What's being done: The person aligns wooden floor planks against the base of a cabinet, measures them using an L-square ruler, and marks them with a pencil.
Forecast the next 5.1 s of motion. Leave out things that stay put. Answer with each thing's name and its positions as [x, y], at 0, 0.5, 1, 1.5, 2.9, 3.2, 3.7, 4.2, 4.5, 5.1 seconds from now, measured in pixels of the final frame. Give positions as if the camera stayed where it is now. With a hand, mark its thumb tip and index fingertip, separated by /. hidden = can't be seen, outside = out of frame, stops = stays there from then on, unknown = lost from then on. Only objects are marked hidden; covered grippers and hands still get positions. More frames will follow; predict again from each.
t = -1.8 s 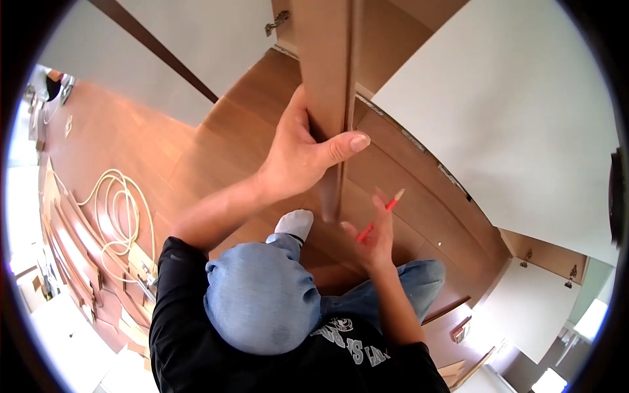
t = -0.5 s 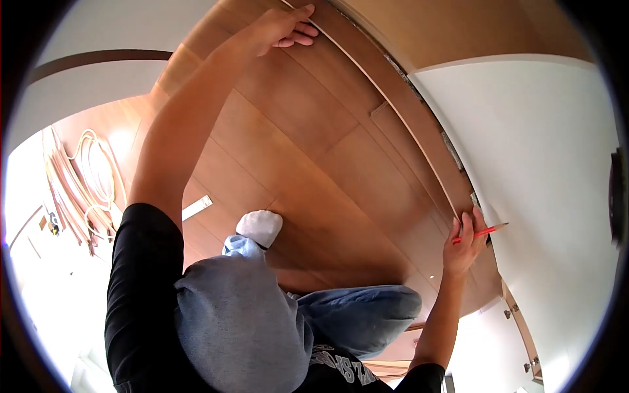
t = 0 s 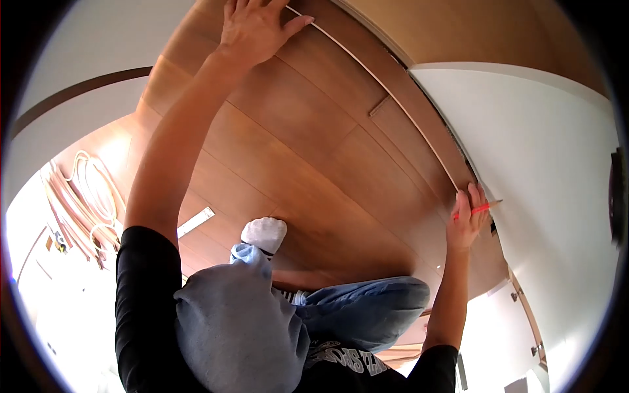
red pencil: [479, 209] [476, 204] [469, 223] [482, 245] [484, 247] [485, 245] [482, 252] [478, 252] [473, 266] [491, 264]
long narrow wooden plank: [398, 84] [396, 77] [394, 70] [388, 72] [403, 87] [402, 83] [404, 91] [393, 90] [398, 108] [405, 101]
left hand: [305, 19]/outside [308, 23]/outside [313, 23]/outside [312, 24]/outside [313, 24]/outside [311, 24]/outside [307, 25]/outside [299, 29]/outside [300, 43]/[293, 8] [378, 154]/[382, 116]
right hand: [463, 195]/[461, 191] [462, 189]/[462, 182] [455, 205]/[467, 200] [480, 223]/[482, 224] [483, 220]/[487, 224] [482, 217]/[486, 224] [480, 220]/[483, 225] [473, 223]/[477, 226] [472, 239]/[474, 239] [489, 240]/[492, 237]

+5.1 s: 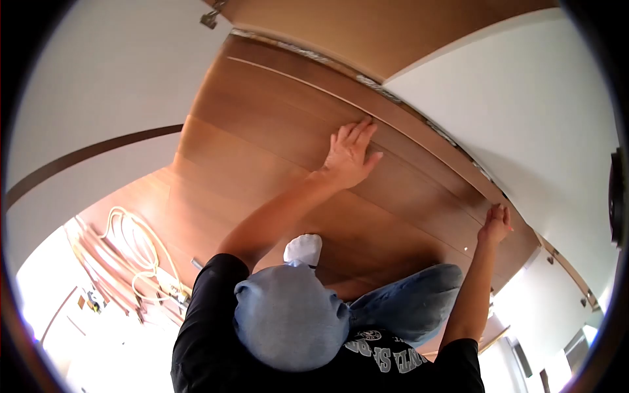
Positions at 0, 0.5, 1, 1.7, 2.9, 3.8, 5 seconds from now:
red pencil: [510, 228] [508, 212] [501, 203] [500, 200] [488, 255] [495, 271] [503, 249]
long narrow wooden plank: [388, 111] [382, 108] [373, 93] [380, 94] [458, 158] stops
wide notched wooden plank: [447, 196] [447, 196] [447, 196] [447, 196] [450, 233] [462, 194] [479, 213]
left hand: [378, 157]/[372, 127] [326, 103]/[314, 78] [301, 73]/[289, 49] [305, 75]/[291, 49] [356, 188]/[347, 156] [382, 153]/[385, 122] [371, 139]/[381, 109]
right hand: [501, 206]/[504, 205] [490, 197]/[493, 195] [486, 190]/[489, 187] [481, 181]/[488, 181] [474, 243]/[484, 240] [492, 247]/[488, 248] [504, 234]/[502, 239]

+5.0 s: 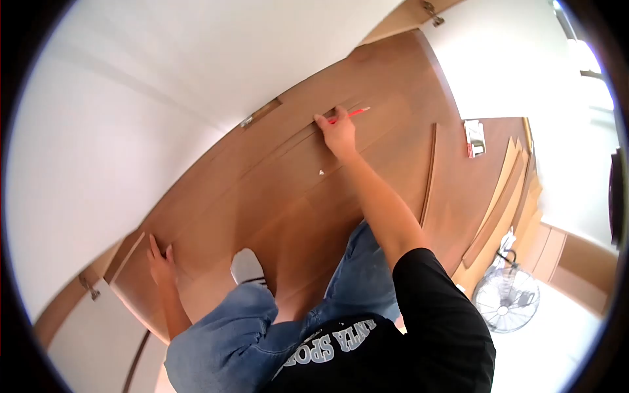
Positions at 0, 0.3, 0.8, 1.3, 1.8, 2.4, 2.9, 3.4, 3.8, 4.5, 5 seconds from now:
red pencil: [349, 115] [410, 95] [405, 66] [403, 67] [403, 68] [403, 68] [403, 69] [403, 68] [405, 66] [427, 102] [418, 167]
wide notched wooden plank: [246, 172] [296, 122] [305, 104] [308, 97] [310, 92] [313, 91] [316, 89] [319, 88] [325, 92] [254, 143] [193, 219]
left hand: [169, 247]/[151, 234] [176, 242]/[155, 229] [158, 237]/[148, 237] [166, 221]/[159, 226] [167, 213]/[160, 219] [168, 208]/[163, 215] [168, 208]/[164, 214] [167, 210]/[164, 216] [164, 230]/[164, 234] [170, 228]/[160, 236] [179, 255]/[163, 244]
right hand: [320, 115]/[339, 109] [386, 84]/[392, 86] [387, 65]/[390, 65] [386, 65]/[389, 66] [386, 65]/[389, 65] [386, 65]/[390, 64] [386, 65]/[390, 64] [386, 65]/[389, 65] [385, 64]/[388, 64] [407, 86]/[408, 83] [404, 162]/[405, 161]

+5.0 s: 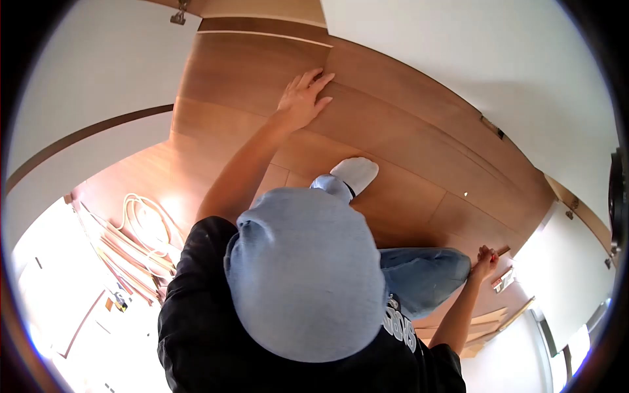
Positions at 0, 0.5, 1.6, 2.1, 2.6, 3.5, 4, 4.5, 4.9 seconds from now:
red pencil: [491, 259] hidden [362, 57] [357, 53] [357, 53] [357, 53] [376, 84] [408, 137] [433, 181]
long narrow wooden plank: [295, 31] [295, 31] [295, 31] [295, 31] [295, 31] [295, 31] [295, 31] [326, 39] [347, 61]
wide notched wooden plank: [432, 118] [418, 99] [422, 96] [422, 96] [422, 96] [422, 96] [422, 96] [420, 111] [439, 158]
left hand: [327, 97]/[331, 74] [326, 90]/[332, 72] [326, 79]/[329, 54] [326, 80]/[329, 56] [327, 81]/[330, 56] [327, 81]/[330, 56] [328, 81]/[331, 56] [309, 53]/[309, 29] [313, 67]/[312, 41]
right hand: [491, 248]/[489, 248] [482, 233]/[482, 231] [346, 57]/[347, 51] [340, 51]/[343, 46] [341, 51]/[342, 47] [340, 49]/[341, 47] [363, 78]/[360, 68] [400, 134]/[400, 118] [424, 176]/[434, 158]

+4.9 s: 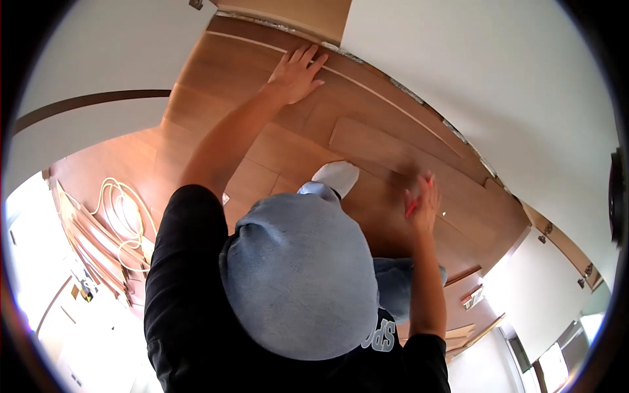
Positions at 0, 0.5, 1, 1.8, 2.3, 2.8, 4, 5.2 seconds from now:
red pencil: [418, 198] [439, 231] [437, 228] [374, 194] [367, 191] [239, 203] [242, 205] [212, 189]
long narrow wooden plank: [354, 76] [352, 114] [244, 139] [181, 187] stops
wide notched wooden plank: [428, 177] [354, 160] stops
metal L-square ruler: [225, 198] [225, 198] [225, 198] [225, 214] [203, 191] [248, 117] [232, 169] [227, 177]
left hand: [320, 76]/[324, 51] [304, 108]/[305, 88] [214, 164]/[204, 150] [207, 238]/[201, 231] [211, 220]/[213, 211] [179, 199]/[167, 189] [194, 190]/[185, 181] [199, 190]/[190, 177]
right hand: [409, 193]/[420, 177] [434, 224]/[445, 210] [429, 220]/[436, 205] [363, 187]/[357, 174] [347, 185]/[349, 169] [225, 205]/[231, 188] [238, 213]/[234, 193] [208, 190]/[208, 183]

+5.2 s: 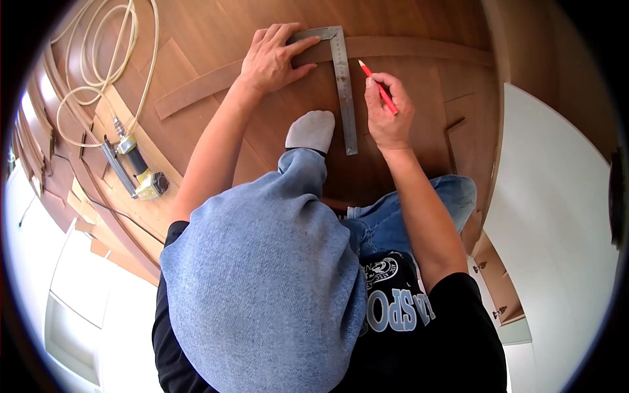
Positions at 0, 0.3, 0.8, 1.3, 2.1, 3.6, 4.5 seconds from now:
red pencil: [378, 87] [367, 67] [358, 69] [359, 75] [409, 145] [472, 133] [431, 85]
long narrow wooden plank: [324, 51] [324, 51] [324, 51] [324, 51] [324, 51] [258, 5] [285, 1]
wide notched wooden plank: [470, 157] [470, 157] [470, 157] [470, 157] [470, 157] [467, 192] [448, 166]
metal L-square ruler: [342, 74] [341, 73] [341, 73] [343, 74] [206, 33] [187, 32] [187, 32]
left hand: [311, 62]/[317, 38] [310, 62]/[318, 37] [310, 63]/[318, 38] [310, 63]/[320, 37] [184, 29]/[175, 13] outside outside
right hand: [370, 82]/[373, 75] [361, 69]/[365, 57] [355, 71]/[354, 58] [356, 81]/[356, 69] [387, 158]/[396, 139] [440, 154]/[464, 132] [389, 112]/[417, 88]

